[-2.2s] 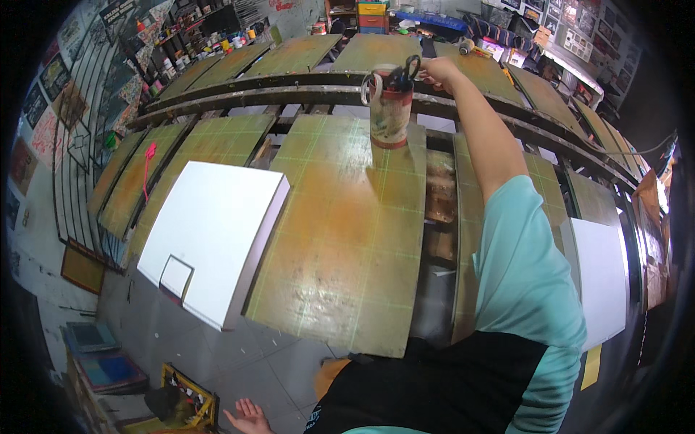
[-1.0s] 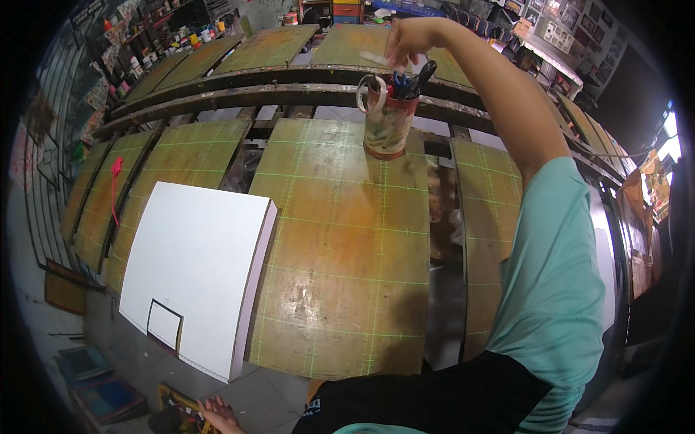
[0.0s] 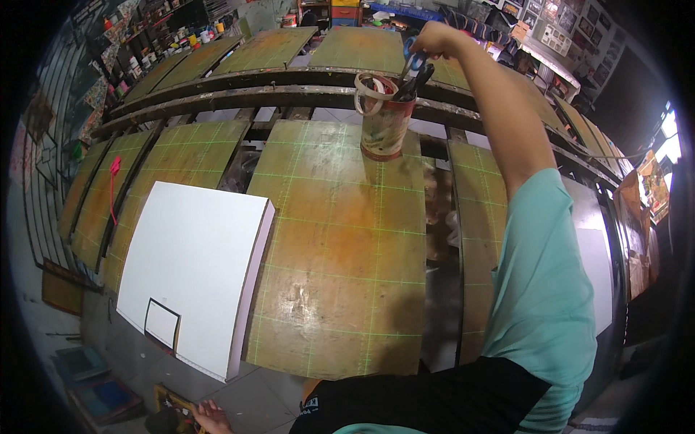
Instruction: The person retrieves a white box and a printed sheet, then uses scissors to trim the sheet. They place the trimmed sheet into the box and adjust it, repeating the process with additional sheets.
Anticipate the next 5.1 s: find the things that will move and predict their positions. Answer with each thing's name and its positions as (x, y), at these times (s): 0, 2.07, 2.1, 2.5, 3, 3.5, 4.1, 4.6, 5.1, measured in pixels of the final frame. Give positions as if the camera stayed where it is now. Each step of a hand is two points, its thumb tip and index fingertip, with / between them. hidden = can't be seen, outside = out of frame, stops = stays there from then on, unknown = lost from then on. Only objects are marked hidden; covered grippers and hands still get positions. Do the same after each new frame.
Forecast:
blue-handled scissors: (409, 62) (243, 354) (243, 353) (238, 347) (243, 348) (252, 349) (237, 332) (201, 322) (194, 318)
black-bordered printed sheet with red flames: (162, 325) (195, 323) (195, 323) (192, 318) (190, 318) (185, 320) (179, 322) (184, 323) (186, 322)
left hand: (187, 402)/(200, 403) (175, 296)/(177, 292) (175, 296)/(177, 294) (170, 292)/(174, 291) (168, 294)/(171, 292) (164, 292)/(167, 292) (158, 300)/(157, 291) (158, 302)/(154, 276) (156, 301)/(146, 262)
right hand: (414, 49)/(426, 52) (236, 382)/(239, 347) (235, 382)/(238, 347) (232, 374)/(234, 339) (236, 374)/(239, 339) (242, 376)/(246, 341) (236, 362)/(235, 333) (208, 346)/(205, 321) (198, 337)/(200, 318)

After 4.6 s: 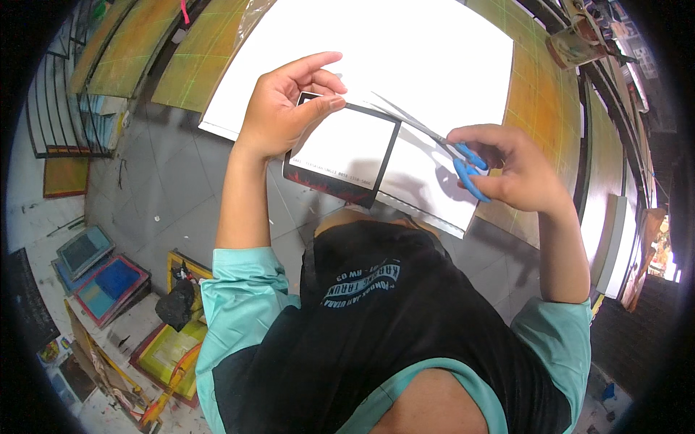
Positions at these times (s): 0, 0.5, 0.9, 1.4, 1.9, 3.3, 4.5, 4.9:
blue-handled scissors: (445, 143) (435, 136) (435, 134) (379, 40) (361, 55) (454, 134) (422, 130) (419, 131)
black-bordered printed sheet with red flames: (342, 149) (343, 148) (343, 151) (342, 154) (346, 151) (356, 150) stops
left hand: (339, 104)/(341, 60) (338, 100)/(324, 37) (342, 103)/(330, 36) (340, 107)/(312, 28) (340, 101)/(321, 41) (349, 118)/(352, 104) (352, 127)/(356, 114) (352, 127)/(354, 117)
right hand: (463, 181)/(451, 143) (457, 165)/(438, 137) (459, 159)/(434, 135) (375, 81)/(372, 39) (362, 89)/(357, 53) (481, 173)/(459, 128) (453, 160)/(427, 123) (449, 164)/(426, 126)

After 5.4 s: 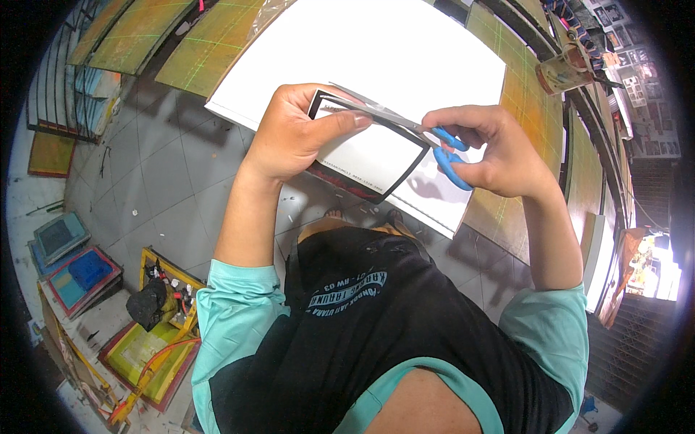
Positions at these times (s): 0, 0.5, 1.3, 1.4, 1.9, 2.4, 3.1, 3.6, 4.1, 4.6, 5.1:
blue-handled scissors: (419, 130) (420, 131) (421, 131) (421, 131) (421, 128) (420, 126) (423, 122) (467, 94) (517, 123) (519, 184) (526, 186)
black-bordered printed sheet with red flames: (364, 148) (364, 148) (365, 148) (365, 148) (365, 147) (366, 145) (367, 144) (367, 140) (363, 140) (326, 138) (365, 148)
left hand: (362, 118)/(367, 112) (364, 120)/(366, 112) (364, 120)/(366, 110) (366, 122)/(368, 110) (363, 119)/(367, 110) (365, 116)/(367, 108) (367, 117)/(367, 108) (371, 106)/(367, 98) (365, 105)/(355, 87) (321, 96)/(312, 82) (364, 112)/(355, 93)
right hand: (445, 163)/(426, 128) (449, 165)/(428, 129) (446, 157)/(429, 127) (445, 157)/(429, 127) (447, 154)/(431, 125) (446, 151)/(431, 122) (447, 146)/(431, 118) (473, 121)/(467, 89) (509, 148)/(514, 125) (519, 211)/(527, 188) (534, 175)/(547, 156)

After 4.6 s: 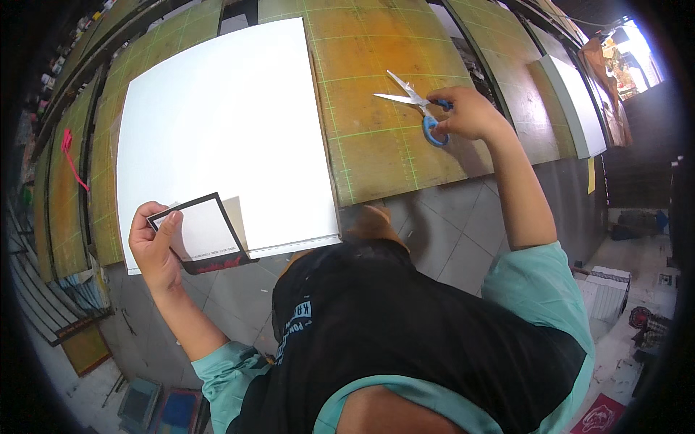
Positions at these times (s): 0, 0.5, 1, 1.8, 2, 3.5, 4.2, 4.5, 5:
black-bordered printed sheet with red flames: (203, 233) (219, 230) (215, 230) (229, 217) (213, 240) (219, 232) stops
left hand: (173, 212)/(162, 207) (194, 207)/(180, 198) (195, 206)/(181, 200) (210, 185)/(191, 180) (196, 218)/(167, 204) (205, 205)/(176, 190) (189, 201)/(182, 190) (188, 199)/(182, 186) unknown
right hand: (441, 129)/(434, 99) (411, 93)/(412, 59) (189, 194)/(179, 155) (232, 157)/(214, 138) (241, 157)/(212, 132) (210, 181)/(185, 158) (207, 185)/(175, 167) stops

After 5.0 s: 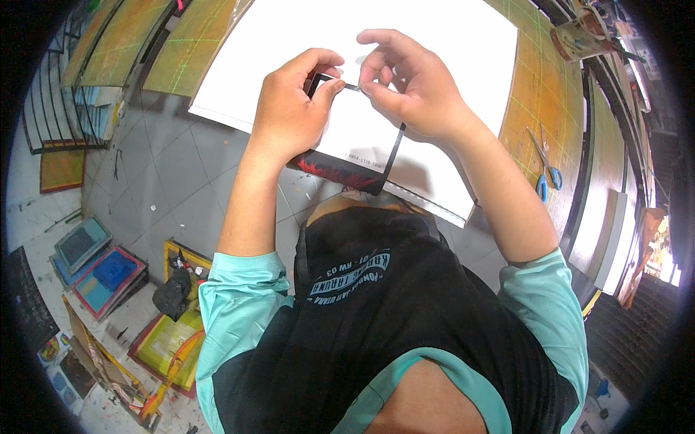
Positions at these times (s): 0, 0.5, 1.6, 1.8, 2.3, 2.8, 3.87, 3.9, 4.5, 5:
right hand: (371, 88)/(357, 48) (373, 66)/(377, 29) (362, 63)/(358, 32) (363, 62)/(359, 34) (340, 57)/(331, 24) (365, 67)/(379, 33) (361, 87)/(387, 38) (361, 87)/(387, 37) (356, 82)/(386, 17) (408, 58)/(446, 12)

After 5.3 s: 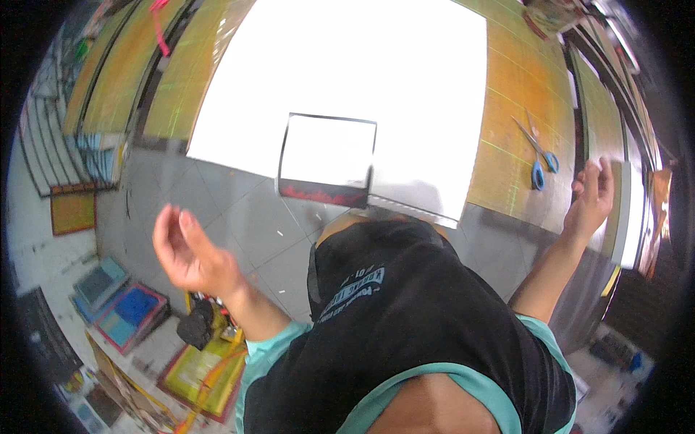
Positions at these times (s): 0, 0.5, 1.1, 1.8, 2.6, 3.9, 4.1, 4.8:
blue-handled scissors: (539, 150) (539, 150) (539, 150) (539, 150) (590, 176) (601, 211) (615, 212) (585, 225)
strip of clear tape: hidden (567, 143) (522, 123) (533, 122) (607, 204) (603, 236) (591, 223) (600, 217)
left hand: (182, 215)/(165, 208) (522, 224)/(530, 210) (516, 124)/(505, 116) (519, 113)/(516, 114) (572, 190)/(587, 193) (570, 230)/(583, 224) (573, 211)/(576, 194) (582, 201)/(580, 196)
right hand: (588, 160)/(598, 154) (573, 212)/(584, 203) (572, 264)/(580, 256) (560, 209)/(573, 193) (590, 193)/(573, 172) (592, 229)/(584, 203) (602, 226)/(603, 197) (566, 250)/(571, 218)

